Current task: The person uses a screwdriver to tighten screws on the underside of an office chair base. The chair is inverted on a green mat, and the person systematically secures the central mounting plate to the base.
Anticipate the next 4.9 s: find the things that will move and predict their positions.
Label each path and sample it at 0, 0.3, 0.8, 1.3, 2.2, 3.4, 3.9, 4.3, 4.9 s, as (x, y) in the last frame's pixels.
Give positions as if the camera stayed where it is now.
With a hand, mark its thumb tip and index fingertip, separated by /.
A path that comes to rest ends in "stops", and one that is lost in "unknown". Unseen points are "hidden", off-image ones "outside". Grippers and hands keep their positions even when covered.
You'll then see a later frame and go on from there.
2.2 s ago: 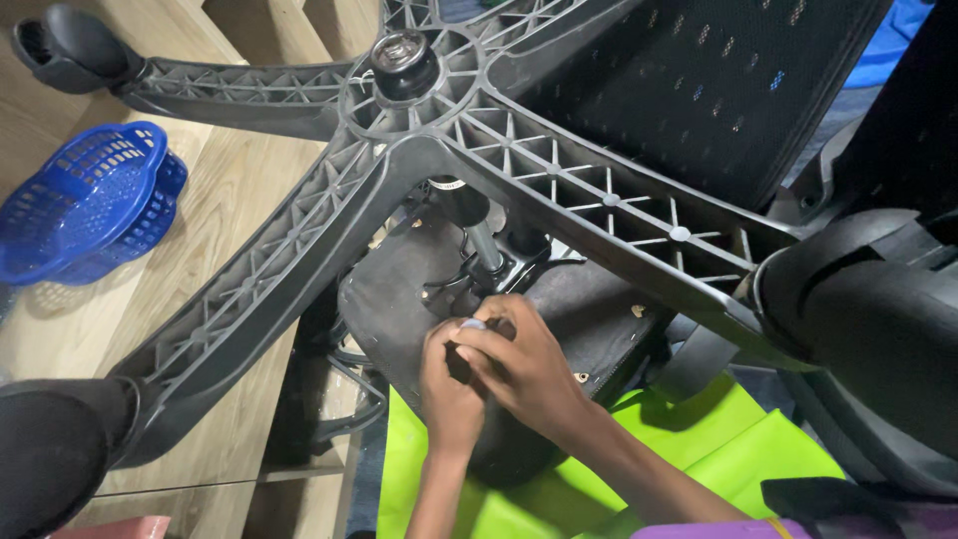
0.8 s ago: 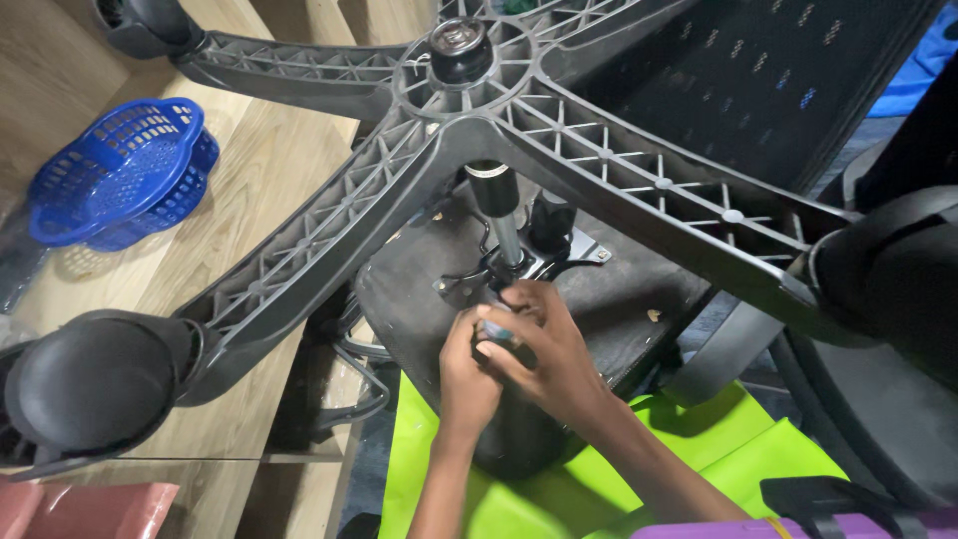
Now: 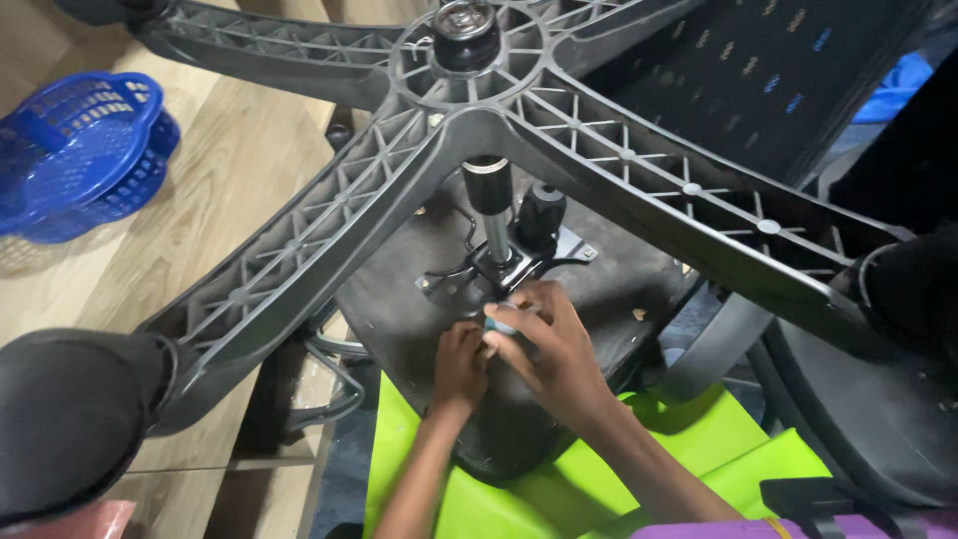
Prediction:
right hand: (495, 343)/(495, 308) (507, 340)/(503, 312) (487, 348)/(480, 311) (484, 347)/(474, 313) (493, 335)/(487, 304) (504, 328)/(498, 301) (503, 338)/(495, 305) (499, 341)/(491, 309) (502, 335)/(494, 300)

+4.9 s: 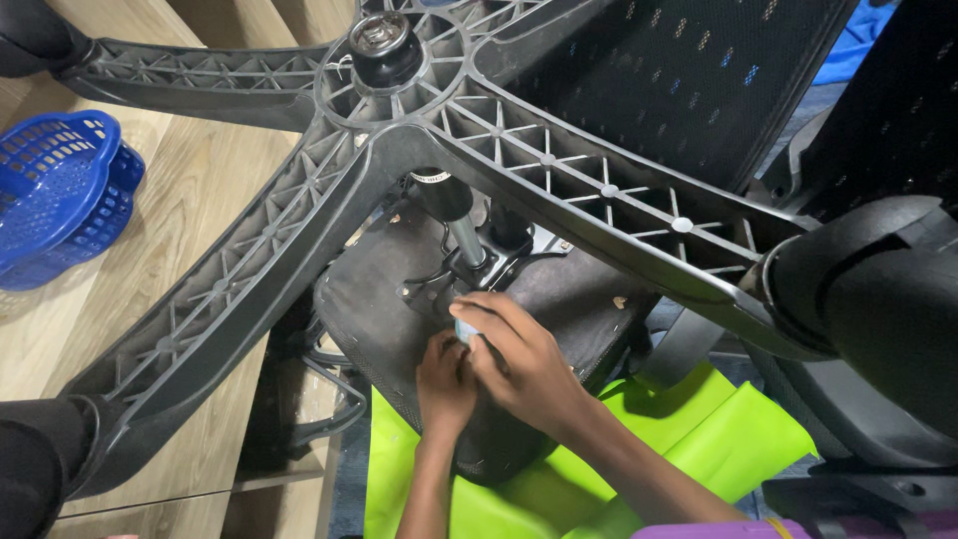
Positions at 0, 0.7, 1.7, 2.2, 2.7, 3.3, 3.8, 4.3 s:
teal-handled screwdriver: (465, 328) (593, 336) (583, 319) stops
left hand: (467, 356)/(468, 341) (488, 350)/(466, 344) (485, 363)/(489, 351) (478, 350)/(466, 345) (482, 346)/(461, 345) (472, 343)/(462, 344) (484, 352)/(469, 344) (481, 350)/(472, 335)
right hand: (467, 345)/(454, 311) (582, 264)/(574, 277) (559, 303)/(565, 275) stops

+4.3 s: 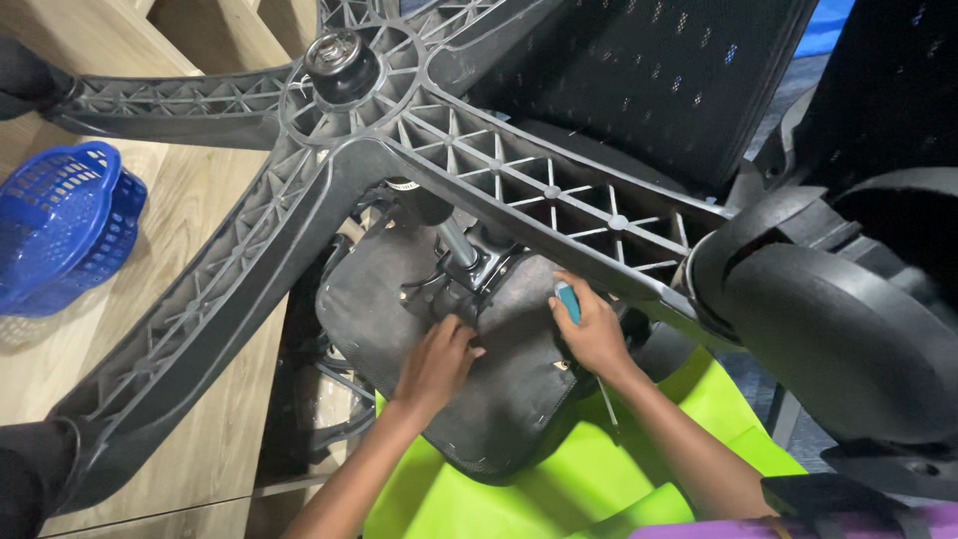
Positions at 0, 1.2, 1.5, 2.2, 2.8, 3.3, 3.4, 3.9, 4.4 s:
teal-handled screwdriver: (575, 316) (576, 316) (576, 316) (537, 364) (553, 381) (586, 359) stops
left hand: (478, 353)/(469, 338) (477, 355)/(465, 352) (460, 360)/(457, 352) (501, 347)/(510, 341) (520, 366)/(522, 363) (563, 434)/(552, 375) (558, 444)/(547, 388) (517, 488)/(503, 431) (563, 438)/(543, 378)
right hand: (554, 302)/(561, 274) (553, 302)/(560, 272) (553, 302)/(560, 272) (510, 373)/(500, 351) (534, 379)/(537, 364) (564, 351)/(563, 334) stops

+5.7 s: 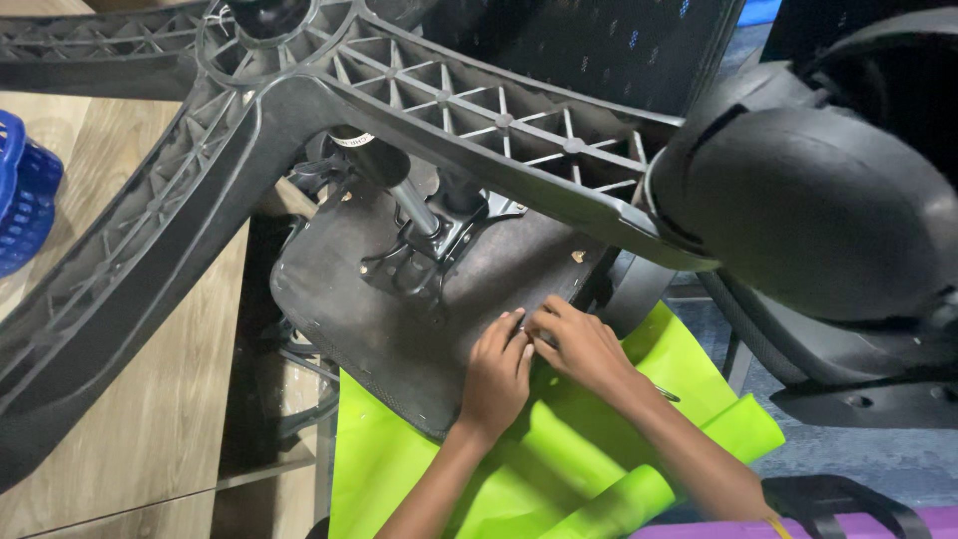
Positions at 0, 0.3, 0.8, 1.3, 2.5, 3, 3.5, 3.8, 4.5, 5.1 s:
right hand: (534, 344)/(534, 330) (527, 347)/(530, 335) (519, 337)/(534, 330) (516, 329)/(535, 321) (523, 336)/(534, 327) (526, 332)/(538, 328) (520, 324)/(538, 315) (516, 330)/(540, 318) stops

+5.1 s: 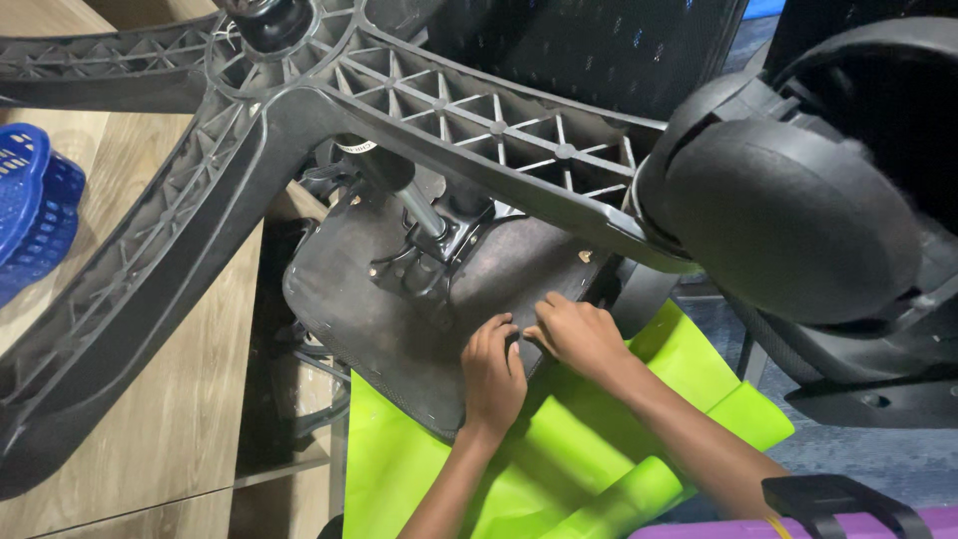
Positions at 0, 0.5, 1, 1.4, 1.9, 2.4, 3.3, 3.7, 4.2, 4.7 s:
teal-handled screwdriver: hidden hidden hidden (554, 302) (554, 297) (549, 273) (548, 264) (542, 272) (537, 274) (519, 280)
left hand: (514, 348)/(512, 326) (512, 346)/(512, 327) (514, 347)/(513, 326) (540, 341)/(531, 324) (552, 342)/(539, 323) (544, 340)/(542, 319) (541, 330)/(540, 316) (532, 330)/(533, 314) (538, 331)/(534, 321) (546, 329)/(534, 325)
right hand: (527, 332)/(545, 321) (528, 330)/(545, 320) (524, 332)/(548, 321) (533, 301)/(546, 279) (532, 290)/(538, 272) (542, 283)/(540, 239) (536, 279)/(544, 221) (530, 290)/(546, 226) (522, 294)/(526, 234) (511, 308)/(504, 247)

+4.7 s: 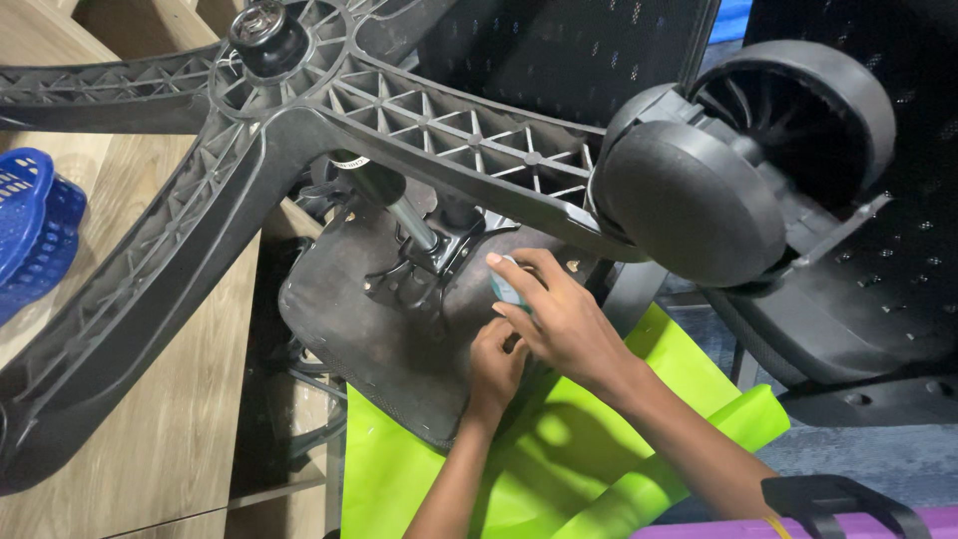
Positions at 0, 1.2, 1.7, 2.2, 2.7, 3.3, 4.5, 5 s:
left hand: (539, 337)/(527, 333) (537, 343)/(531, 326) (542, 341)/(523, 320) (505, 345)/(508, 321) (540, 351)/(526, 325) (528, 340)/(527, 329) (497, 348)/(504, 330) (498, 352)/(504, 333)
right hand: (501, 314)/(492, 256) (505, 311)/(491, 257) (509, 312)/(496, 255) (505, 310)/(498, 257) (506, 311)/(496, 260) (501, 315)/(487, 261) (495, 322)/(484, 273) (503, 324)/(494, 267)

